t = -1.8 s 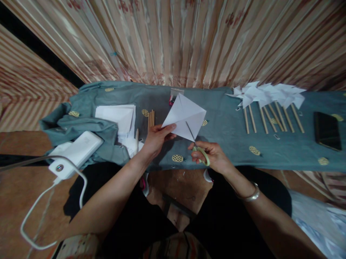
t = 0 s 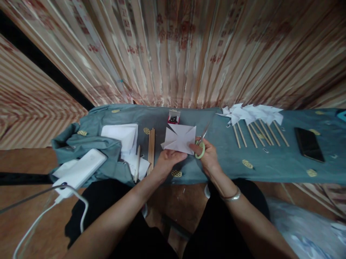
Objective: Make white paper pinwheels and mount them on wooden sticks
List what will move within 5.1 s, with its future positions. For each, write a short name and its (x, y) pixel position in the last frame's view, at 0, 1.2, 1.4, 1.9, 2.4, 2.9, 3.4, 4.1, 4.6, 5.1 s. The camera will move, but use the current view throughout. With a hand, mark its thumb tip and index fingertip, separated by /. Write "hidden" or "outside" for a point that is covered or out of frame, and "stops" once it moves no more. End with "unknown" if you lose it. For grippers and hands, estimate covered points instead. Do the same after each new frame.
white paper square with diagonal slits: (180, 138) (168, 130) (169, 129) (169, 130) (168, 129) (171, 131) stops
green-handled scissors: (202, 143) (181, 160) (180, 160) (181, 160) stops
left hand: (187, 153)/(185, 151) (170, 141)/(166, 139) (170, 141)/(167, 141) (170, 141)/(167, 141) (170, 141)/(167, 139) (171, 143)/(168, 143) (172, 144)/(169, 145) stops
right hand: (188, 146)/(193, 142) (176, 165)/(175, 167) (175, 165)/(175, 167) (175, 164)/(175, 167) (174, 166)/(176, 167) (174, 166)/(177, 167) (174, 166)/(176, 165) stops

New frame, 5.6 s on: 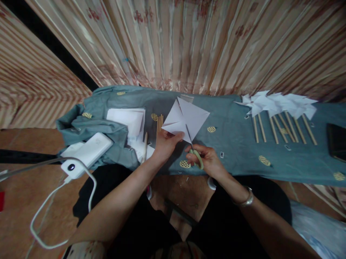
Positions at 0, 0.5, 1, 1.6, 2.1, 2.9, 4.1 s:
white paper square with diagonal slits: (185, 119) (186, 119) (186, 120) (185, 120) (180, 118) (207, 150) (203, 149)
green-handled scissors: (194, 149) (194, 149) (194, 149) (193, 149) (218, 152) (233, 140) (235, 140)
left hand: (184, 133)/(181, 134) (184, 134)/(182, 136) (185, 134)/(182, 135) (185, 134)/(182, 135) (181, 132)/(178, 129) (190, 148)/(193, 137) (196, 152)/(195, 148)
right hand: (185, 157)/(186, 154) (184, 156)/(185, 154) (184, 156)/(186, 154) (183, 157)/(186, 155) (212, 161)/(215, 153) (233, 147)/(237, 140) (204, 146)/(204, 144)

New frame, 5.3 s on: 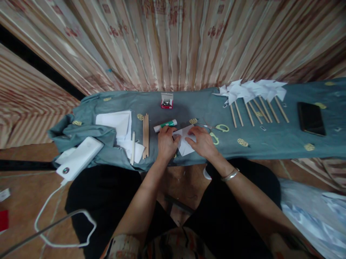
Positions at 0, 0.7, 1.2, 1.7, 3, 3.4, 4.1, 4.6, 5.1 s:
green and white glue stick: (167, 125) (167, 125) (167, 125) (167, 125) (179, 127) (191, 129) (208, 125) (200, 128) (196, 130)
white glue stick cap: (157, 129) (157, 129) (157, 129) (157, 129) (167, 133) (172, 134) (161, 127) stops
left hand: (178, 135)/(177, 130) (170, 134)/(177, 131) (179, 140)/(184, 135) (186, 149)/(191, 145) (171, 133)/(172, 128) (175, 136)/(176, 130) (170, 134)/(173, 125) (190, 157)/(191, 145) (191, 158)/(191, 147)
right hand: (187, 138)/(187, 135) (186, 138)/(187, 136) (190, 132)/(191, 127) (193, 125)/(193, 125) (188, 125)/(186, 121) (198, 127)/(197, 125) (212, 118)/(210, 124) (194, 131)/(197, 129) (191, 135)/(194, 131)

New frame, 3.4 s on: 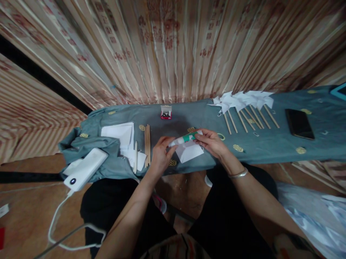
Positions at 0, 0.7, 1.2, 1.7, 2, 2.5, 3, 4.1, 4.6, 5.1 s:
green and white glue stick: (189, 137) (204, 134) (197, 136) (194, 138) (191, 138) (188, 138) (187, 140) (195, 137) (193, 138) (192, 139)
white glue stick cap: (172, 143) (162, 137) stops
left hand: (175, 145)/(176, 139) (170, 143)/(173, 134) (190, 164)/(191, 153) (191, 165)/(191, 154) stops
right hand: (195, 136)/(195, 134) (208, 127)/(207, 132) (193, 139)/(195, 137) (189, 143)/(193, 140) (187, 142)/(191, 139) (184, 142)/(187, 139) (182, 145)/(185, 140) (191, 139)/(195, 139) (189, 142)/(191, 138) (188, 145)/(191, 142)

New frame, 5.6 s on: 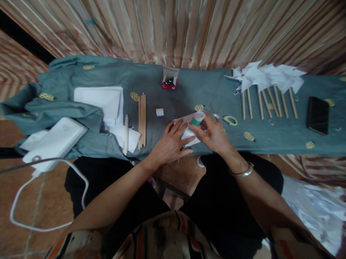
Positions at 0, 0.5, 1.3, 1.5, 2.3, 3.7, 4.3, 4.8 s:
green and white glue stick: (197, 120) (197, 118) (201, 119) (201, 121) (206, 110) (193, 119) (183, 125) (167, 108)
white glue stick cap: (160, 112) (160, 112) (160, 112) (160, 112) (158, 111) (179, 120) (170, 127) (156, 113)
left hand: (193, 152)/(195, 139) (193, 153)/(195, 140) (193, 153)/(195, 140) (193, 152)/(194, 139) (158, 116)/(159, 102) (179, 124)/(183, 115) (175, 130)/(177, 123) (160, 115)/(159, 111)
right hand: (190, 126)/(194, 122) (190, 123)/(194, 118) (194, 126)/(197, 122) (195, 124)/(196, 123) (213, 104)/(206, 106) (200, 117)/(198, 115) (187, 123)/(185, 121) (209, 116)/(206, 114)

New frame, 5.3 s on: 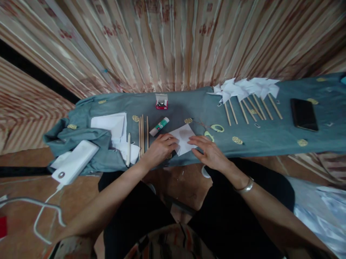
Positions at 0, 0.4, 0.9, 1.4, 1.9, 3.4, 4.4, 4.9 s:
left hand: (174, 150)/(179, 149) (182, 155)/(185, 153) (182, 153)/(185, 149) (183, 154)/(186, 151) (183, 153)/(187, 151) (184, 154)/(186, 151) (182, 156)/(184, 154) (179, 159)/(181, 157)
right hand: (193, 149)/(186, 144) (190, 162)/(189, 154) (188, 150)/(188, 152) (187, 150)/(188, 151) (187, 150)/(188, 152) (193, 148)/(184, 142) (199, 151)/(194, 147) (193, 160)/(189, 154)

